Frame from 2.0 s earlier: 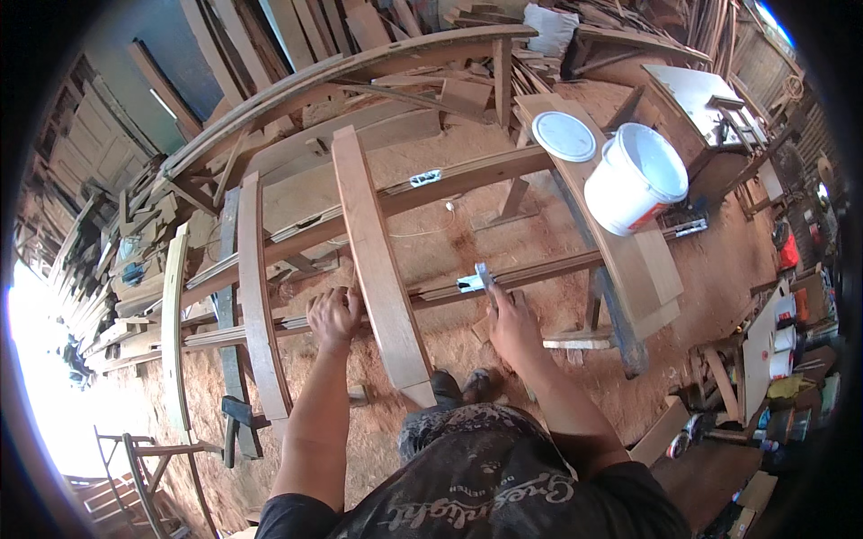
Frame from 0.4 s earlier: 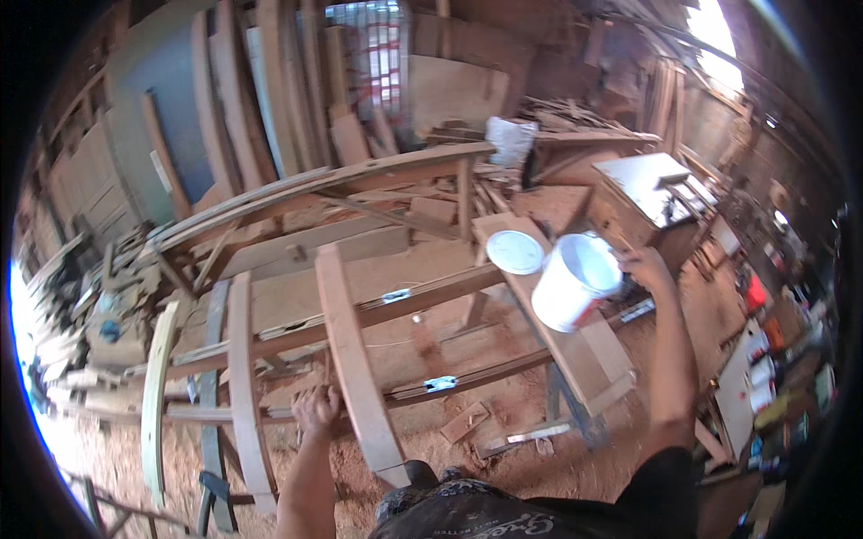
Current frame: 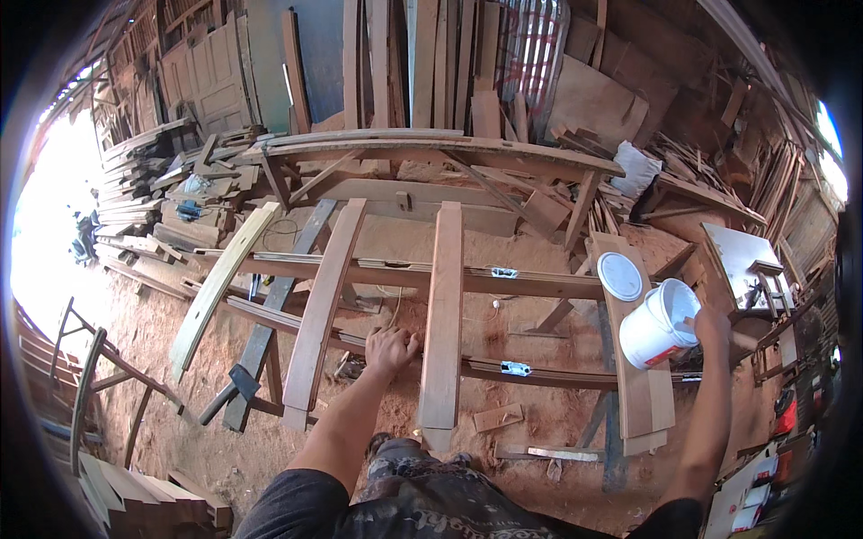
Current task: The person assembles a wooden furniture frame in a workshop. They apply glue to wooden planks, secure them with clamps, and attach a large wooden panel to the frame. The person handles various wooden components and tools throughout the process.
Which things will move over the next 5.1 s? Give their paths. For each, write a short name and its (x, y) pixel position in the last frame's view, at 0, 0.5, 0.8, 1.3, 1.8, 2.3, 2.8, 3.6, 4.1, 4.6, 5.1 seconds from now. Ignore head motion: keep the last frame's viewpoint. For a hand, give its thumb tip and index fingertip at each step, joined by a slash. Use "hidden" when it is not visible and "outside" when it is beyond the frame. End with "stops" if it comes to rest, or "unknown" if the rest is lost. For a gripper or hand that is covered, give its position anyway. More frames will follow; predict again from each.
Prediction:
wooden glue spreader stick: (699, 321) (697, 333) (696, 342) (467, 324) (418, 295) (422, 292) (435, 290) (415, 293) (413, 291) (413, 281) (415, 298)
left hand: (415, 337)/(405, 339) (409, 330)/(406, 325) (308, 281)/(307, 279) (308, 299)/(305, 299) stops
right hand: (694, 322)/(701, 317) (702, 321)/(702, 327) (701, 325)/(696, 330) (470, 296)/(465, 289) (413, 293)/(417, 284) (410, 285)/(414, 279) (419, 279)/(423, 276) (412, 292)/(420, 284) (408, 292)/(416, 281) (405, 283)/(412, 273) (414, 299)/(423, 285)

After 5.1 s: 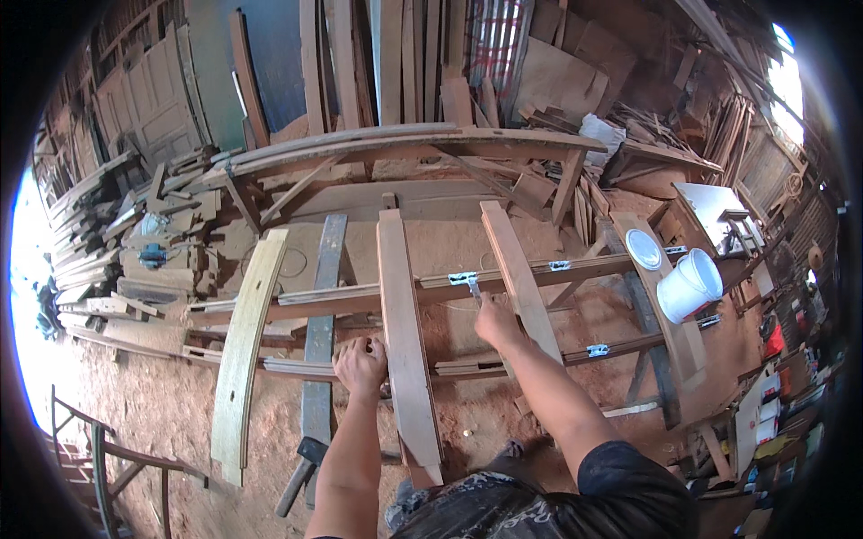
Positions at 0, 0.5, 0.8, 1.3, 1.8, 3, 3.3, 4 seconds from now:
wooden glue spreader stick: (484, 309) (526, 307) (718, 271) (712, 278) (718, 309) (511, 401) (513, 394) (524, 402)
left hand: (374, 341)/(368, 344) (367, 342)/(360, 340) (357, 342)/(348, 347) (342, 341)/(329, 345) (349, 339)/(334, 345) (368, 340)/(365, 343) stops
right hand: (485, 310)/(488, 294) (532, 313)/(527, 294) (709, 265)/(711, 266) (708, 279)/(712, 277) (719, 289)/(712, 286) (507, 398)/(504, 377) (505, 394)/(502, 375) (511, 405)/(508, 381)

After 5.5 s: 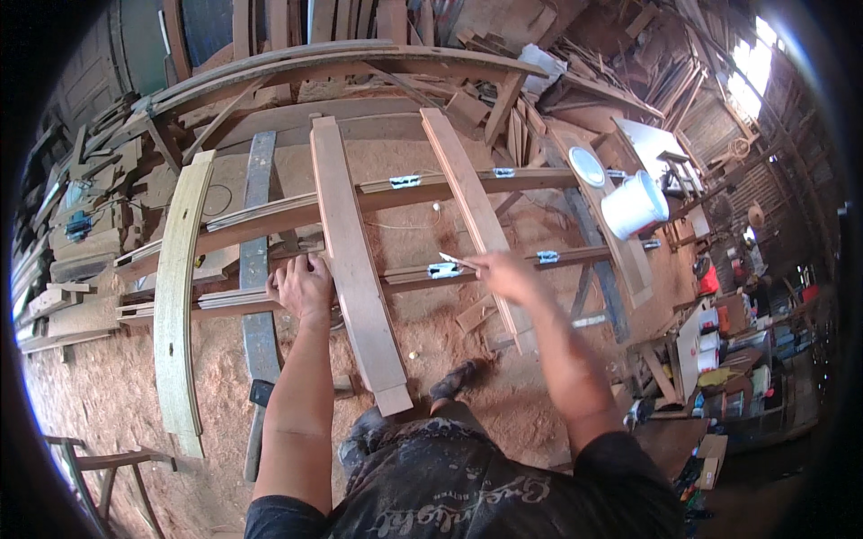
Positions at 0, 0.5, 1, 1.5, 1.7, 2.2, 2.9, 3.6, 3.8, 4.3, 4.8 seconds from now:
wooden glue spreader stick: (485, 269) (481, 298) (469, 306) (452, 311) (456, 302) (462, 312) (665, 220) (662, 196) (671, 204) (661, 211) (604, 224)
left hand: (311, 258)/(308, 264) (309, 256)/(307, 263) (309, 255)/(305, 262) (309, 257)/(306, 262) (309, 257)/(306, 262) (307, 257)/(304, 263) (294, 259)/(286, 259) (331, 417)/(309, 423) (389, 377)/(371, 379) (399, 443)/(392, 449) (373, 488)/(367, 489)
right hand: (483, 273)/(469, 259) (473, 296)/(462, 274) (469, 313)/(466, 285) (451, 325)/(451, 298) (458, 311)/(455, 284) (459, 326)/(463, 299) (658, 218)/(657, 208) (658, 201)/(658, 200) (669, 205)/(667, 203) (665, 203)/(659, 200) (612, 214)/(600, 194)

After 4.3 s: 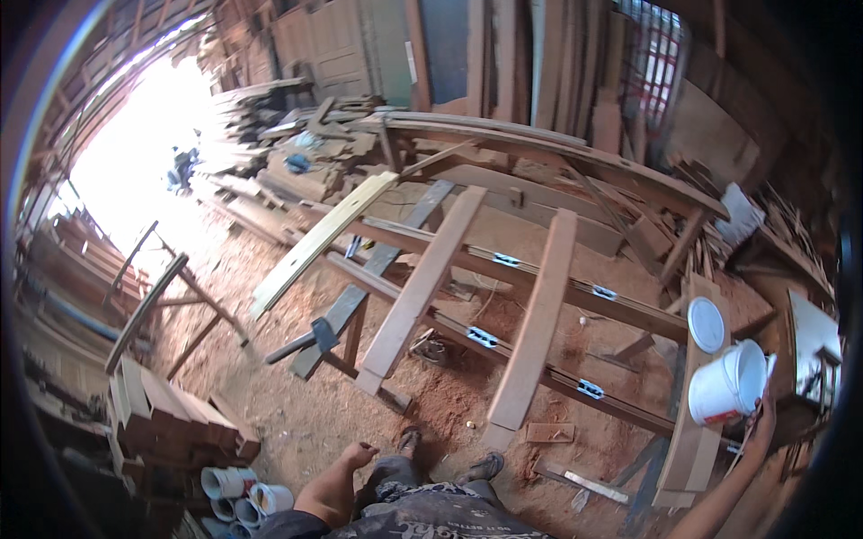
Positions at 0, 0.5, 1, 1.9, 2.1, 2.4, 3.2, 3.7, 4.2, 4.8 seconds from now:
wooden glue spreader stick: (759, 404) (617, 358) (281, 302) (302, 272) (303, 273) (290, 266) (278, 253) stops
left hand: (377, 451)/(372, 452) (330, 458)/(328, 458) (276, 460)/(276, 464) (220, 373)/(221, 377) (230, 341)/(230, 346) (248, 289)/(249, 293) (264, 285)/(265, 289) (270, 273)/(270, 276) (293, 235)/(297, 237) (299, 236)/(302, 240)
right hand: (766, 394)/(765, 389) (624, 347)/(630, 324) (279, 278)/(279, 275) (305, 259)/(313, 257) (304, 263)/(313, 261) (288, 262)/(298, 259) (276, 254)/(285, 245) stops

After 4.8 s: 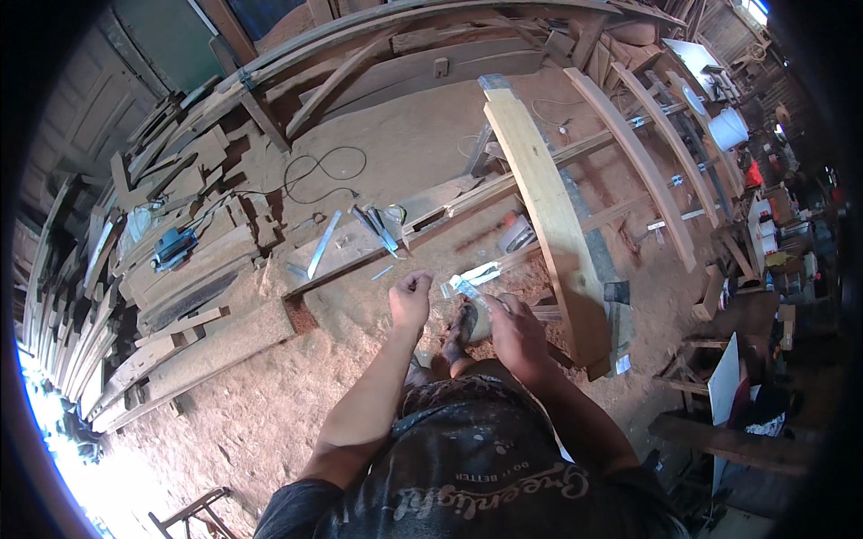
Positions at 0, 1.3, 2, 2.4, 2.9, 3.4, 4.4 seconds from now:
wooden glue spreader stick: (498, 313) (490, 316) (514, 315) (531, 310) (496, 322) (488, 360) (660, 391)
left hand: (429, 275)/(432, 275) (440, 307)/(429, 291) (374, 387)/(365, 384) (376, 372)/(372, 372) (357, 392)/(351, 391) (388, 407)/(383, 404) (539, 396)/(526, 393)
right hand: (500, 319)/(493, 298) (492, 324)/(495, 304) (512, 318)/(502, 297) (524, 310)/(519, 291) (492, 321)/(494, 302) (481, 345)/(476, 340) (661, 387)/(659, 381)

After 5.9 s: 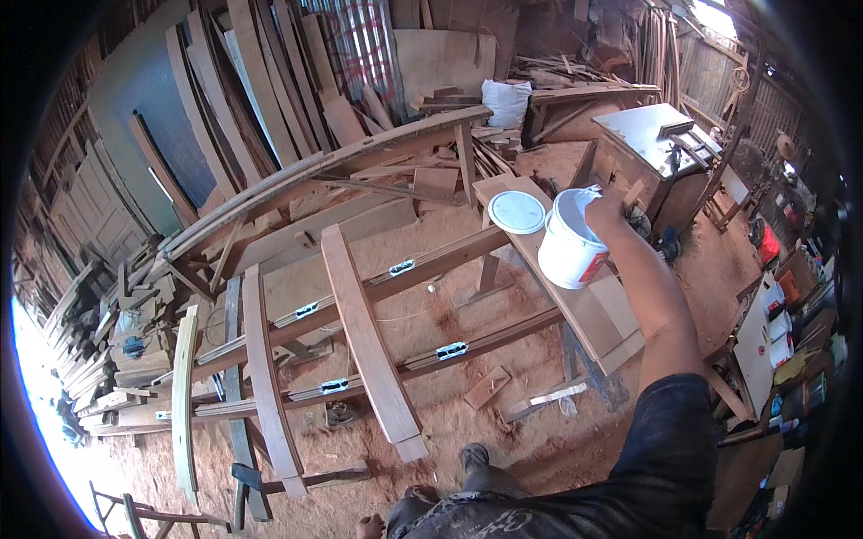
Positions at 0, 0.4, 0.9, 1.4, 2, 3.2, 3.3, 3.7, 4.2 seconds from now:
wooden glue spreader stick: (610, 197) (623, 211) (622, 201) (630, 234) (369, 424) (162, 444) (161, 441) (161, 413) (163, 403)
left hand: (378, 510)/(380, 513) (378, 510)/(381, 518) (380, 518)/(382, 523) (376, 513)/(378, 517) outside outside outside (201, 496)/(205, 501) (181, 459)/(184, 463)
right hand: (597, 215)/(600, 216) (615, 210)/(621, 211) (613, 204)/(613, 206) (622, 215)/(617, 218) (360, 403)/(350, 399) (151, 429)/(152, 423) (151, 428)/(152, 420) (160, 415)/(158, 405) (162, 405)/(162, 394)

